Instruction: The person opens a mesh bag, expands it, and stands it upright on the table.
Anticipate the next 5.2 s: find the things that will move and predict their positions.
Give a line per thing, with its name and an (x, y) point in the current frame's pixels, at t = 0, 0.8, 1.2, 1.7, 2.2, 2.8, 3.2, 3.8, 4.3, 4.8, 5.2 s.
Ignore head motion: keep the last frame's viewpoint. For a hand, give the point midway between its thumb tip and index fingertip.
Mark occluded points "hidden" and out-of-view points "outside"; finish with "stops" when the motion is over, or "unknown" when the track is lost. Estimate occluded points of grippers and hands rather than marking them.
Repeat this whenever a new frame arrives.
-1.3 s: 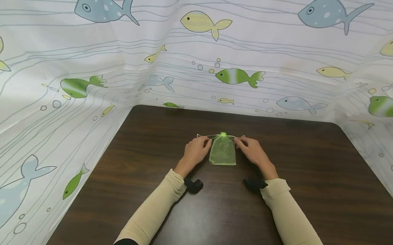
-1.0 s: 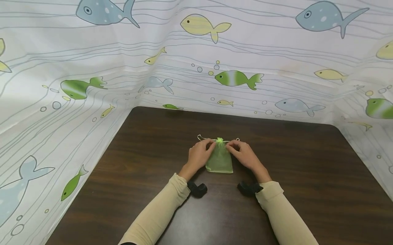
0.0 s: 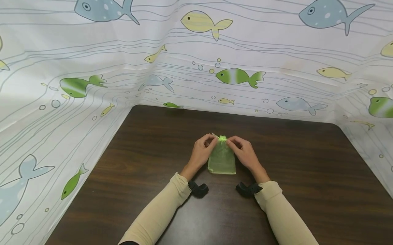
green mesh drawstring bag: (222, 158) (222, 154) (221, 153) (221, 157) (222, 166) (221, 168) (219, 171) (223, 172) (221, 171) (225, 150) (226, 144)
left hand: (216, 140) (213, 138) (212, 137) (214, 139) (217, 141) (211, 148) (208, 149) (212, 152) (211, 149) (213, 145) (212, 143)
right hand: (224, 142) (228, 139) (229, 139) (225, 140) (227, 148) (227, 151) (229, 154) (230, 156) (231, 154) (241, 140) (243, 131)

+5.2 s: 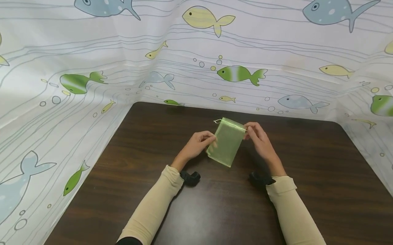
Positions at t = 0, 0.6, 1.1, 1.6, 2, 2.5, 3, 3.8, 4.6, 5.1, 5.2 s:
green mesh drawstring bag: (227, 142) (229, 131) (227, 129) (225, 135) (223, 132) (221, 131) (220, 137) (214, 130) (220, 126) stops
left hand: (213, 141) (215, 135) (214, 137) (214, 136) (213, 136) (215, 135) (219, 139) (206, 132) (211, 133) (208, 131) (208, 131)
right hand: (244, 129) (230, 139) (228, 140) (229, 140) (227, 138) (229, 131) (222, 139) (219, 138) (227, 133) stops

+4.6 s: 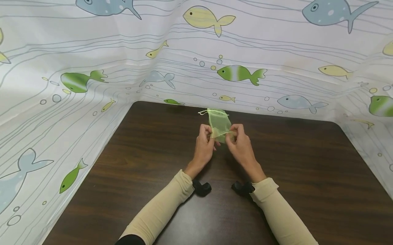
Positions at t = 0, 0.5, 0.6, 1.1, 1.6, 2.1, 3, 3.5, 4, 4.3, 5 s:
left hand: (211, 132) (208, 130) (208, 130) (210, 128) (212, 127) (213, 126) (210, 122) (210, 123) (208, 122) (210, 123) (204, 121)
right hand: (227, 132) (227, 132) (229, 132) (231, 130) (232, 126) (228, 128) (231, 124) (229, 126) (229, 128) (227, 127) (233, 126)

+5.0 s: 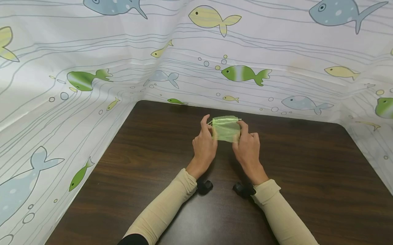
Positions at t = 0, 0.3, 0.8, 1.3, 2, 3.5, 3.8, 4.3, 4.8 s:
left hand: (208, 121) (210, 120) (215, 123) (211, 122) (215, 124) (218, 133) (220, 134) stops
right hand: (237, 127) (237, 125) (232, 133) (230, 135) (236, 133) (233, 137) (233, 137) (231, 136) (230, 137)

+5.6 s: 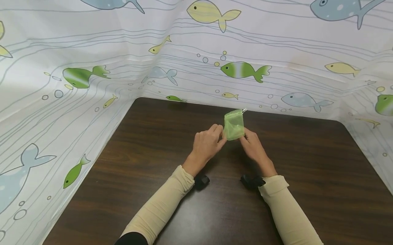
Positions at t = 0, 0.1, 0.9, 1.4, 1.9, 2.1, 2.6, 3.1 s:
green mesh drawstring bag: (234, 125) (234, 127) (232, 139) (230, 144) (228, 148) (230, 144) (231, 142) (230, 145)

